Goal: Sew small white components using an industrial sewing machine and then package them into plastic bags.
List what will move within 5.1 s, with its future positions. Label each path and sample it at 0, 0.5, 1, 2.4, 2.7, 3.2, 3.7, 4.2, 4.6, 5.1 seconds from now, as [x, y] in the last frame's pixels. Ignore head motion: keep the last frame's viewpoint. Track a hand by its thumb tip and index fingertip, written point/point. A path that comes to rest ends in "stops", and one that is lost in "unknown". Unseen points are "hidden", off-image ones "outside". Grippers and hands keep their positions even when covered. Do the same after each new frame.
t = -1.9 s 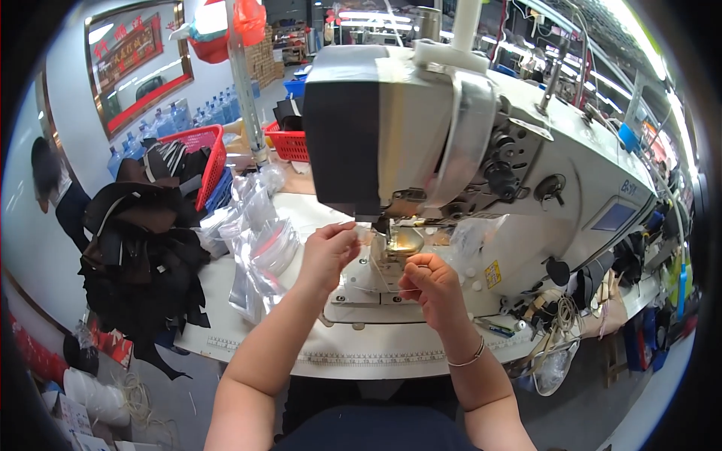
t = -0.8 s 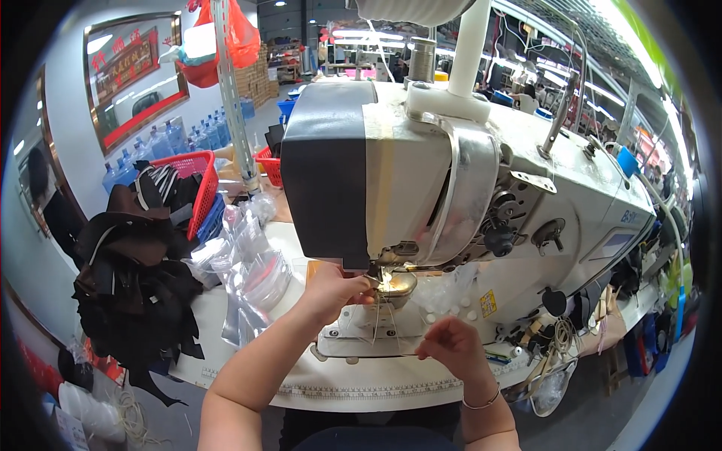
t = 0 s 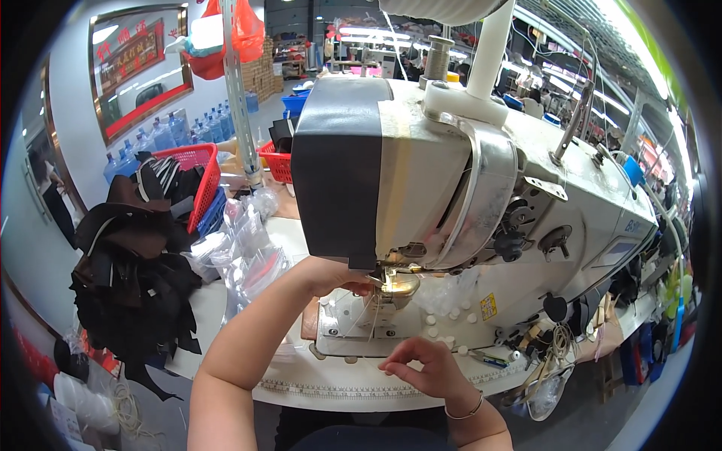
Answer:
left hand: [379, 281]/[384, 266] [379, 278]/[385, 262] [371, 276]/[375, 265] [319, 255]/[296, 236] [376, 284]/[378, 262] [381, 280]/[385, 274] [374, 282]/[378, 280] [370, 286]/[372, 286] [371, 276]/[373, 281] [372, 285]/[372, 290]
right hand: [391, 368]/[395, 361] [383, 367]/[389, 362] [421, 354]/[425, 347] [451, 242]/[456, 228] [409, 312]/[405, 298] [416, 305]/[408, 298] [426, 289]/[414, 290] [420, 295]/[410, 288] [396, 322]/[392, 316] [416, 316]/[413, 314]

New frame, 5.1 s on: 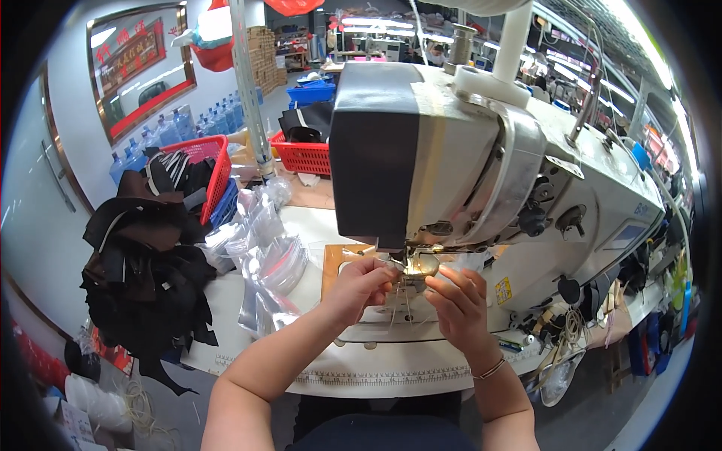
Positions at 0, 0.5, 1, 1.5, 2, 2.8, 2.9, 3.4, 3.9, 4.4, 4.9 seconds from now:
clear plastic strip with white round tab: [404, 274] [405, 272] [404, 266] [405, 268] [405, 270] [405, 270] [408, 271] [405, 272] [402, 270] [401, 265] [326, 272]
left hand: [392, 269]/[392, 274] [396, 269]/[391, 279] [368, 255]/[369, 262] [395, 261]/[396, 244] [390, 263]/[395, 253] [394, 269]/[393, 268] [396, 271]/[395, 272] [399, 271]/[389, 277] [392, 265]/[392, 264] [390, 259]/[392, 258] [322, 293]/[329, 286]
right hand: [436, 299]/[433, 297] [448, 285]/[443, 282] [454, 273]/[449, 269] [460, 266]/[448, 258] [429, 294]/[423, 282] [440, 267]/[427, 262] [441, 269]/[429, 262] [435, 291]/[438, 267] [464, 312]/[469, 301] [497, 353]/[498, 341] [519, 342]/[519, 333]

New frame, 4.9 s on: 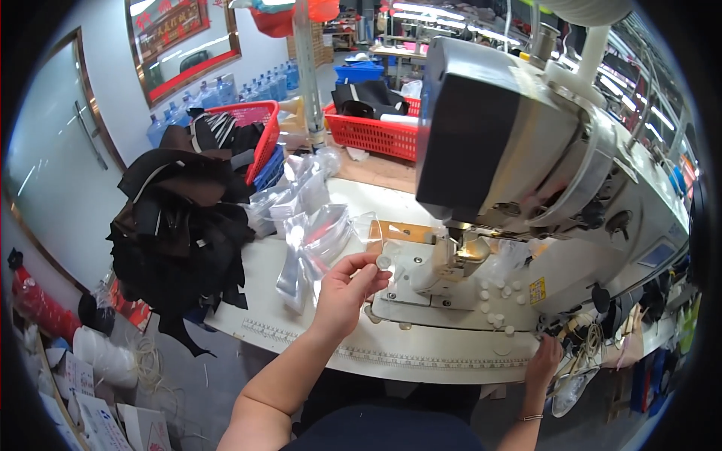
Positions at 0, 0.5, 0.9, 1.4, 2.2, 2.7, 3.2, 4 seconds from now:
clear plastic strip with white round tab: [376, 245] [375, 298] [395, 325] [400, 332] [402, 332] [358, 265] [396, 161] hidden
small thread snips: [541, 336] [509, 325] [428, 325] [429, 329] [430, 333] [485, 325] [488, 347] [383, 294]
left hand: [369, 265]/[376, 259] [377, 320]/[389, 309] [380, 337]/[387, 336] [386, 340]/[392, 342] [389, 339]/[393, 344] [355, 270]/[356, 254] [401, 175]/[400, 170] [333, 228]/[336, 223]
right hand: [542, 345]/[543, 336] [508, 341]/[514, 303] [425, 346]/[435, 324] [419, 343]/[429, 327] [425, 345]/[436, 328] [478, 326]/[481, 319] [485, 348]/[488, 343] [380, 299]/[393, 287]

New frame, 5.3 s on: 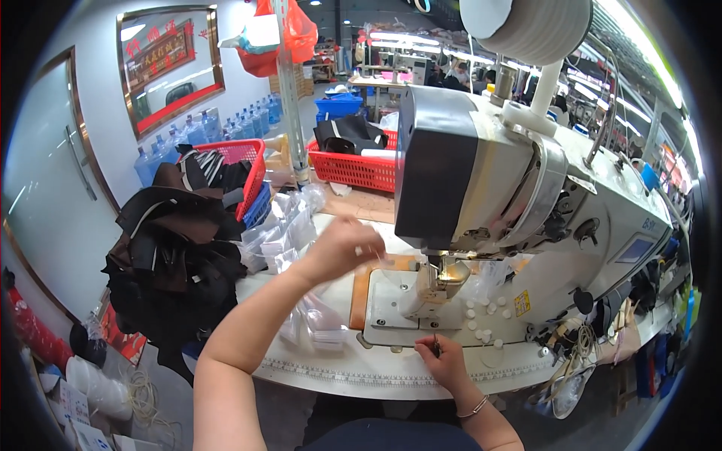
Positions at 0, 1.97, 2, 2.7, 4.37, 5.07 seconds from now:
small thread snips: [435, 345] hidden hidden hidden [452, 341] [452, 341]
stack of clear plastic strips: [314, 316] [314, 316] [314, 316] [314, 316] [314, 316] [303, 298]
clear plastic strip with white round tab: [370, 259] [313, 246] [310, 250] [311, 272] hidden hidden
left hand: [379, 257]/[374, 254] [282, 260]/[289, 251] [287, 263]/[295, 255] [304, 274]/[310, 264] [364, 367]/[372, 360] [281, 290]/[289, 285]
right hand: [418, 347]/[419, 344] [338, 230]/[338, 225] [332, 234]/[330, 230] [329, 280]/[313, 282] [622, 268]/[634, 255] [312, 291]/[298, 302]

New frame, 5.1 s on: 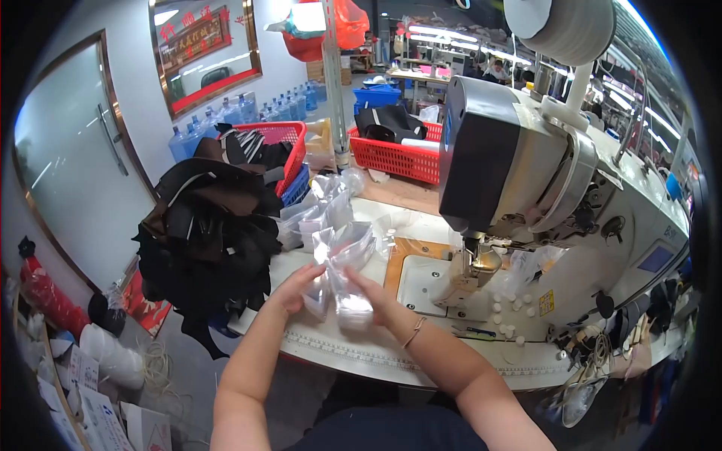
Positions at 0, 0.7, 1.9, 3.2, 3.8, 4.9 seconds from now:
stack of clear plastic strips: [340, 274] [313, 279] [311, 287] [334, 274] [303, 283] [281, 283]
left hand: [317, 266]/[325, 263] [304, 257]/[293, 264] [309, 262]/[289, 258] [396, 336]/[402, 328] [299, 255]/[297, 242] [357, 215]/[366, 215]
right hand: [348, 269]/[333, 280] [338, 235]/[348, 234] [301, 243]/[313, 233] [413, 303]/[424, 284] [327, 293]/[345, 248] [363, 234]/[375, 210]

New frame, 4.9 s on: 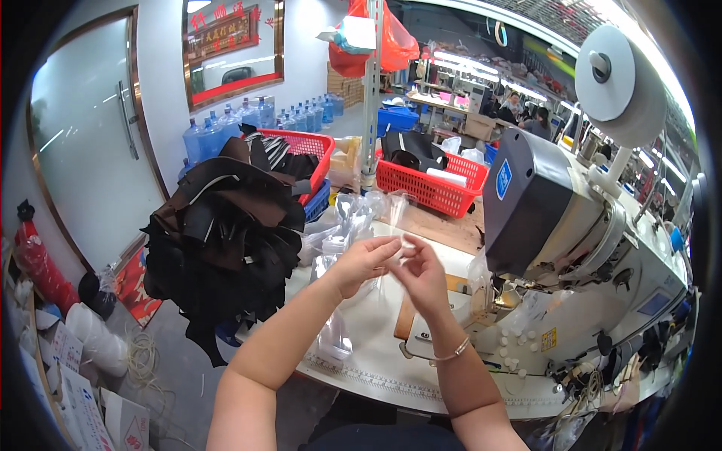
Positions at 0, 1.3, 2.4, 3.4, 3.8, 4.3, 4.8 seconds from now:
stack of clear plastic strips: [333, 321] [333, 321] [333, 321] [334, 331] [337, 331] [350, 349] [344, 338]
clear plastic strip with white round tab: [398, 231] [386, 302] [408, 234] [408, 276] stops
left hand: [395, 242]/[398, 241] [337, 270]/[402, 303] [411, 241]/[406, 237] [335, 346]/[323, 330] [347, 335]/[327, 315] [338, 340]/[303, 306] [348, 341]/[304, 301]
right hand: [396, 261]/[409, 238] [400, 276]/[398, 289] [427, 294]/[433, 281] [397, 367]/[392, 320] [356, 332]/[370, 322] [373, 339]/[354, 345] [383, 320]/[382, 314]

